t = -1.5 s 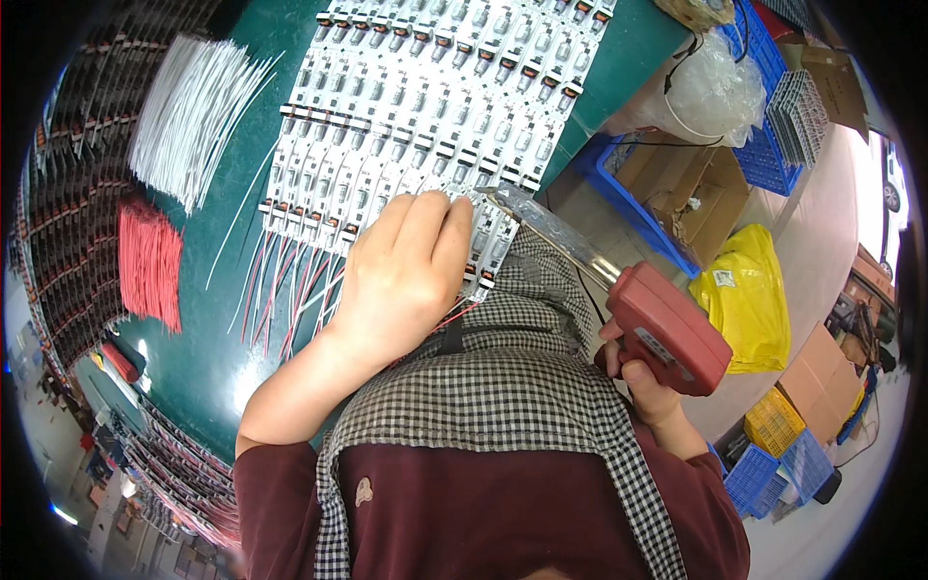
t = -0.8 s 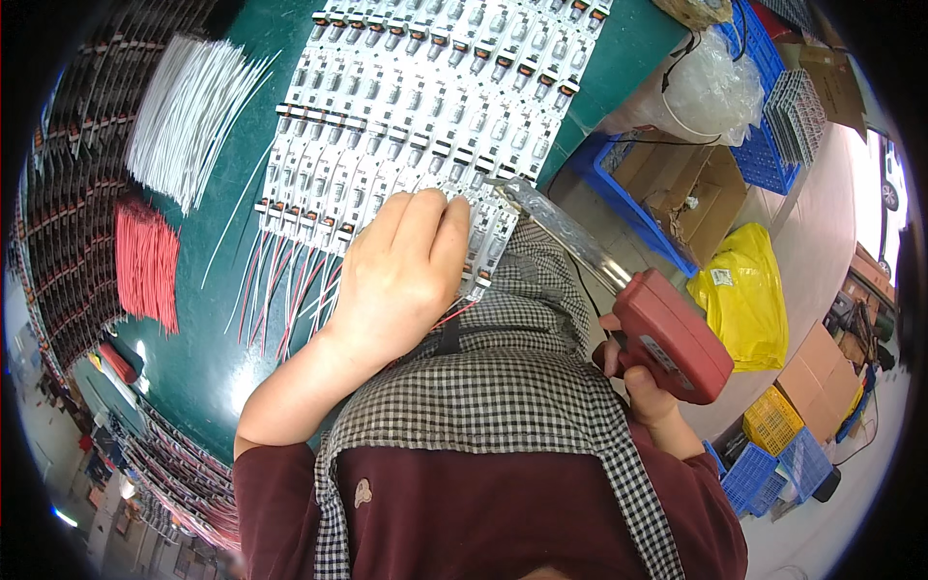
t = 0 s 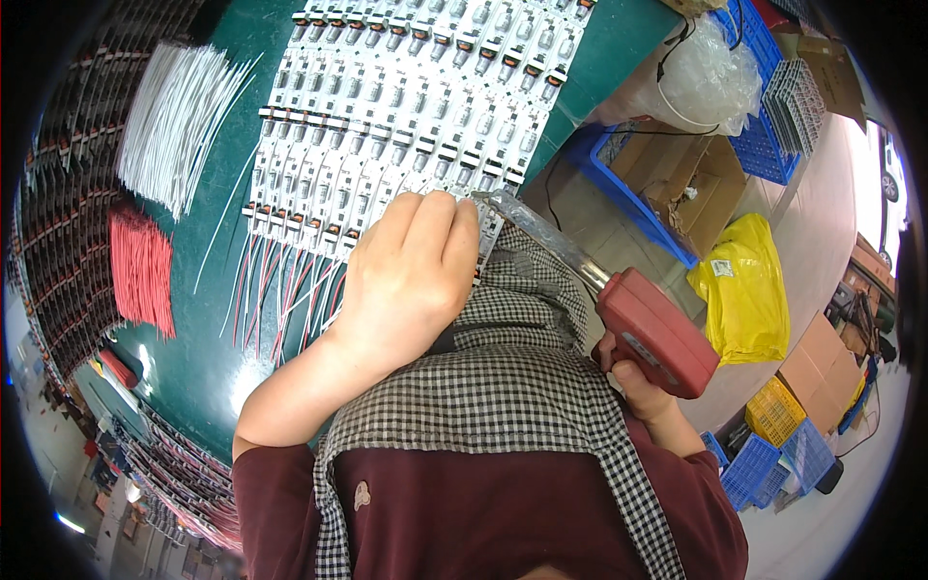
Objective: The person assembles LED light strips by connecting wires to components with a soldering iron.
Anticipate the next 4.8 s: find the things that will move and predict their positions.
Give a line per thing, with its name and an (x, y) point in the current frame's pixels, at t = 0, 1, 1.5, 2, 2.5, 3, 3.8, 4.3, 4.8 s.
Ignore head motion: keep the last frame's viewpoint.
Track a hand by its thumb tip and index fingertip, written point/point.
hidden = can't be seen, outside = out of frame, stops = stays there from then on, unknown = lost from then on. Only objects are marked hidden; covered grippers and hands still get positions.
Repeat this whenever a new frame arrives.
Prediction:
red soldering gun: (644, 322) (644, 318) (646, 324) (697, 321) (764, 117) (691, 328) (666, 332) (645, 328) (646, 326)
left hand: (449, 242)/(461, 211) (446, 241)/(461, 204) (443, 243)/(457, 207) (444, 247)/(460, 209) (441, 245)/(455, 207) (470, 242)/(478, 220) (475, 243)/(482, 216) (475, 237)/(480, 216) (474, 235)/(477, 217)
right hand: (596, 371)/(617, 294) (600, 367)/(618, 289) (603, 376)/(609, 306) (652, 381)/(667, 282) (777, 134)/(760, 98) (645, 385)/(666, 294) (613, 372)/(633, 307) (587, 369)/(619, 302) (600, 368)/(620, 301)

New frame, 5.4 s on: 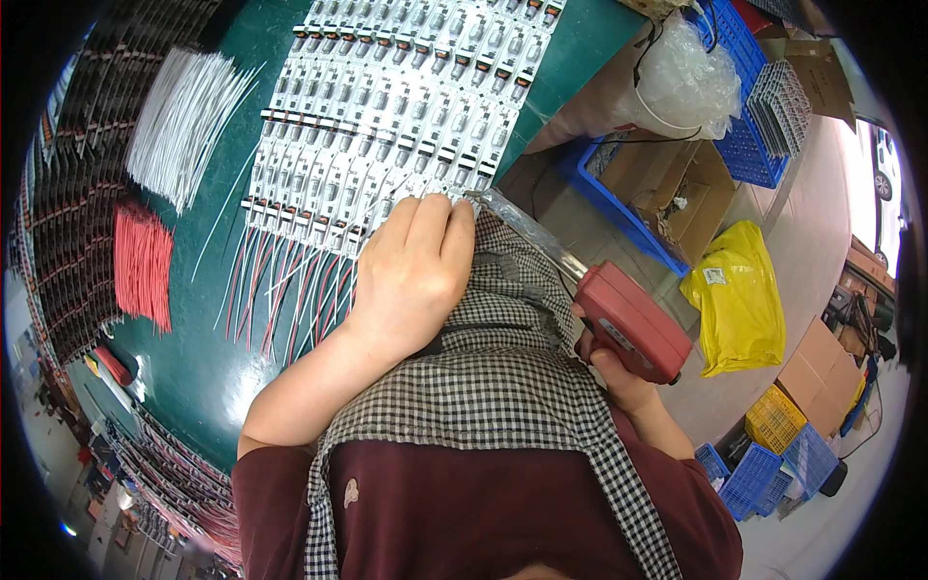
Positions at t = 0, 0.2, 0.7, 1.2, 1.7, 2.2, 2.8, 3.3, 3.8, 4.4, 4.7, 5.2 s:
red soldering gun: (624, 313) (632, 312) (675, 303) (696, 280) (702, 249) (694, 299) (660, 295) (656, 268) (651, 266) (652, 251) (657, 259) (542, 254)
small bunch of red wires: hidden hidden hidden hidden hidden hidden hidden (162, 259) (158, 256) (139, 322) (147, 310) (332, 392)
left hand: (451, 235)/(458, 207) (444, 239)/(462, 202) (458, 248)/(468, 215) (191, 144)/(192, 138) (406, 246)/(393, 161) (407, 254)/(387, 195) (176, 260)/(163, 247) (166, 239)/(163, 234) (158, 231)/(163, 231) (123, 322)/(118, 308) (137, 306)/(133, 286) (344, 389)/(366, 383)
right hand: (579, 356)/(598, 287) (592, 361)/(610, 279) (639, 348)/(639, 282) (664, 322)/(667, 260) (683, 288)/(688, 232) (660, 337)/(689, 275) (623, 336)/(643, 269) (624, 312)/(638, 246) (624, 307)/(626, 248) (622, 294)/(632, 237) (625, 303)/(644, 237) (504, 311)/(549, 208)

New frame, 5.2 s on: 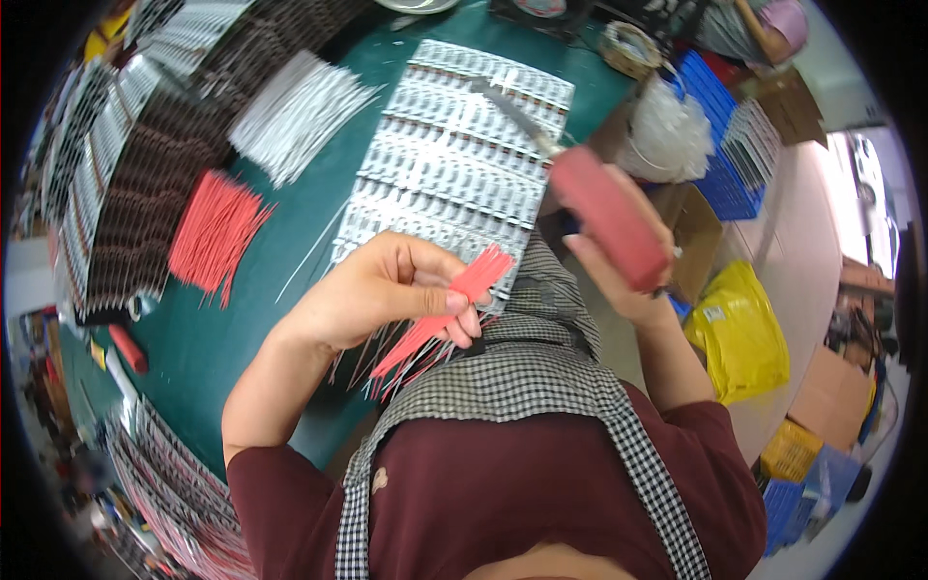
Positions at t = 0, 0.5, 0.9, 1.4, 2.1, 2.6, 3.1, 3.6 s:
red soldering gun: (597, 203) (557, 256) (589, 213) (527, 215) (527, 235) (519, 239) (529, 231) (516, 243)
small bunch of red wires: (447, 307) (440, 318) (317, 242) (334, 251) stops
left hand: (462, 299)/(477, 301) (472, 292)/(489, 288) (334, 226)/(346, 204) (361, 236)/(360, 216) (360, 238)/(358, 230) stops
right hand: (576, 247)/(599, 175) (560, 284)/(567, 220) (573, 268)/(566, 207) (511, 269)/(502, 238) (503, 296)/(506, 238) (495, 297)/(500, 246) (503, 283)/(510, 227) (496, 300)/(497, 248)

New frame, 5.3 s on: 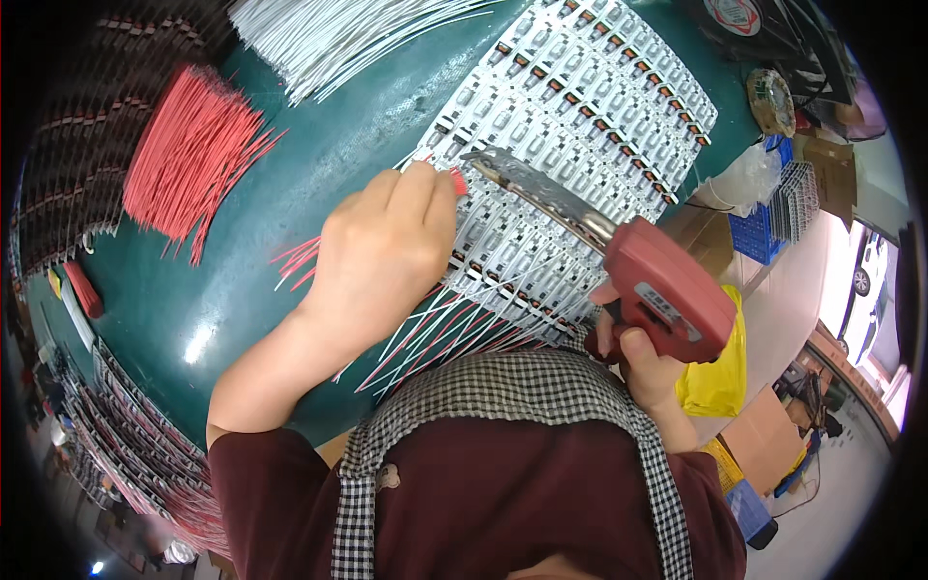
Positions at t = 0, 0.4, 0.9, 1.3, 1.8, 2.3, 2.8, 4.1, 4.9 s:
red soldering gun: (655, 278) (641, 277) (646, 276) (635, 276) (670, 271) (662, 292) (643, 296) (657, 302) (666, 316)
small bunch of red wires: (383, 220) (380, 232) (383, 236) (382, 235) (382, 236) (393, 238) (399, 247) (405, 252) (411, 251)
left hand: (428, 213)/(427, 209) (419, 226)/(420, 221) (421, 225)/(420, 223) (422, 220)/(422, 210) (421, 224)/(422, 213) (444, 225)/(445, 210) (441, 227)/(442, 212) (466, 227)/(457, 229) (470, 233)/(468, 224)
right hand: (625, 336)/(627, 267) (600, 335)/(598, 289) (612, 339)/(605, 274) (596, 338)/(587, 296) (634, 342)/(634, 259) (623, 345)/(625, 280) (593, 349)/(601, 301) (615, 361)/(619, 301) (625, 371)/(629, 313)

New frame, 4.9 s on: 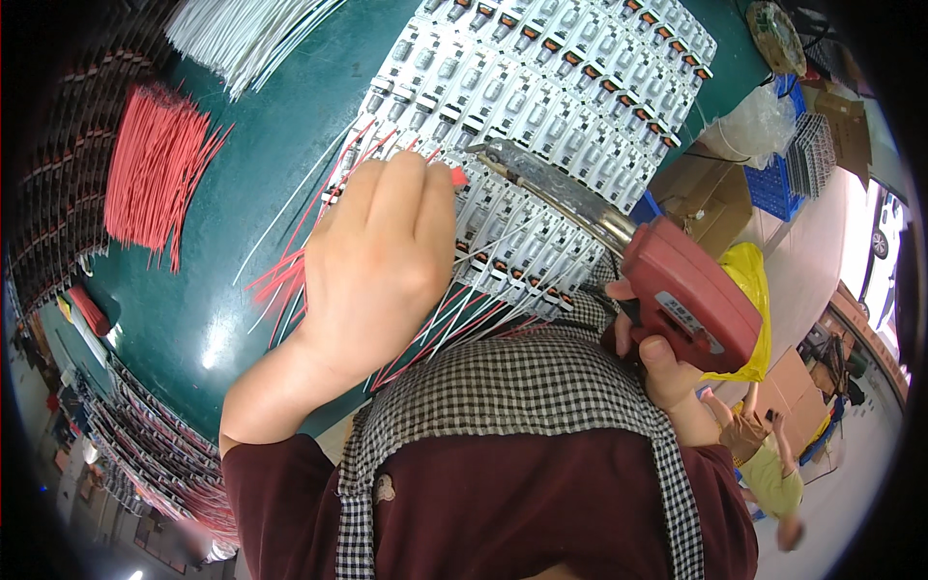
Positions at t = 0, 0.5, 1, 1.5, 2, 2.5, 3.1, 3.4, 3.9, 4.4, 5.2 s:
red soldering gun: (679, 284) (671, 285) (675, 292) (686, 296) (672, 294) (668, 297) (689, 302) (694, 307) (685, 305) (687, 311) (692, 315)
small bunch of red wires: (368, 231) (390, 243) (388, 241) (410, 257) (407, 250) (403, 251) (401, 249) (421, 250) (423, 251) (424, 249) (433, 253)
left hand: (434, 202)/(428, 192) (451, 200)/(444, 197) (451, 198)/(436, 203) (462, 222)/(468, 196) (468, 214)/(463, 204) (469, 211)/(465, 205) (465, 212)/(469, 189) (481, 223)/(487, 194) (483, 228)/(492, 196) (486, 221)/(490, 195) (497, 235)/(510, 211)
right hand: (632, 351)/(635, 281) (624, 349)/(629, 284) (625, 355)/(630, 287) (642, 359)/(644, 292) (628, 355)/(640, 273) (635, 353)/(636, 269) (645, 362)/(650, 289) (654, 369)/(658, 292) (644, 364)/(645, 304) (652, 365)/(647, 284) (652, 375)/(654, 309)

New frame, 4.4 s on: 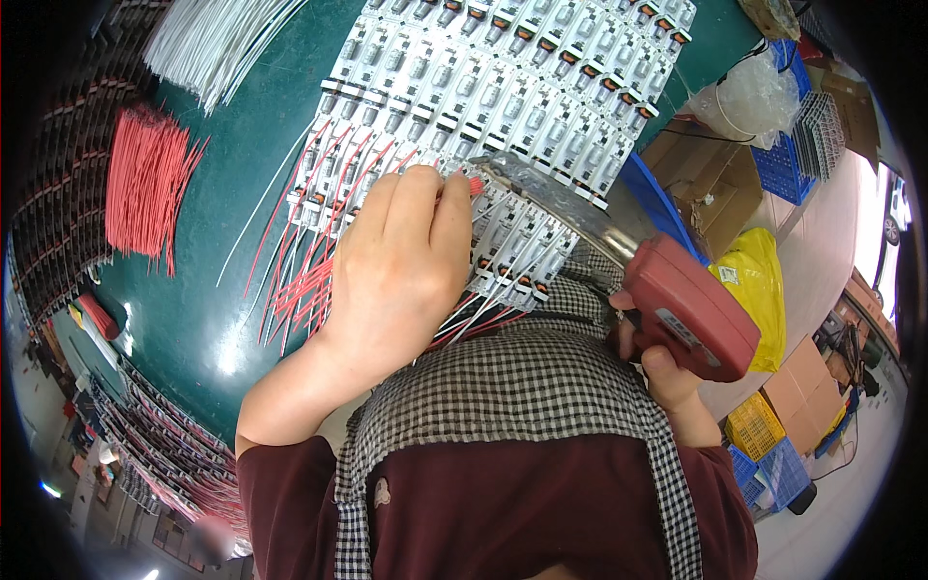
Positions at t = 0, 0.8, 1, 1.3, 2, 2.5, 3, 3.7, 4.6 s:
red soldering gun: (680, 299) (685, 303) (681, 302) (684, 309) (723, 281) (731, 219) (692, 192) (698, 207) (707, 297)
small bunch of red wires: (387, 242) (396, 245) (396, 245) (394, 245) (400, 240) (380, 242) (391, 242) (400, 248) (413, 249)
left hand: (450, 210)/(451, 183) (463, 224)/(473, 199) (461, 226)/(470, 200) (461, 227)/(469, 197) (470, 216)/(476, 196) (437, 235)/(458, 194) (504, 198)/(540, 137) (509, 203)/(524, 146) (482, 232)/(496, 203)
right hand: (640, 359)/(637, 270) (642, 369)/(643, 297) (638, 370)/(648, 279) (636, 369)/(643, 288) (701, 344)/(683, 260) (749, 251)/(714, 221) (719, 235)/(668, 217) (707, 249)/(660, 248) (685, 354)/(679, 279)

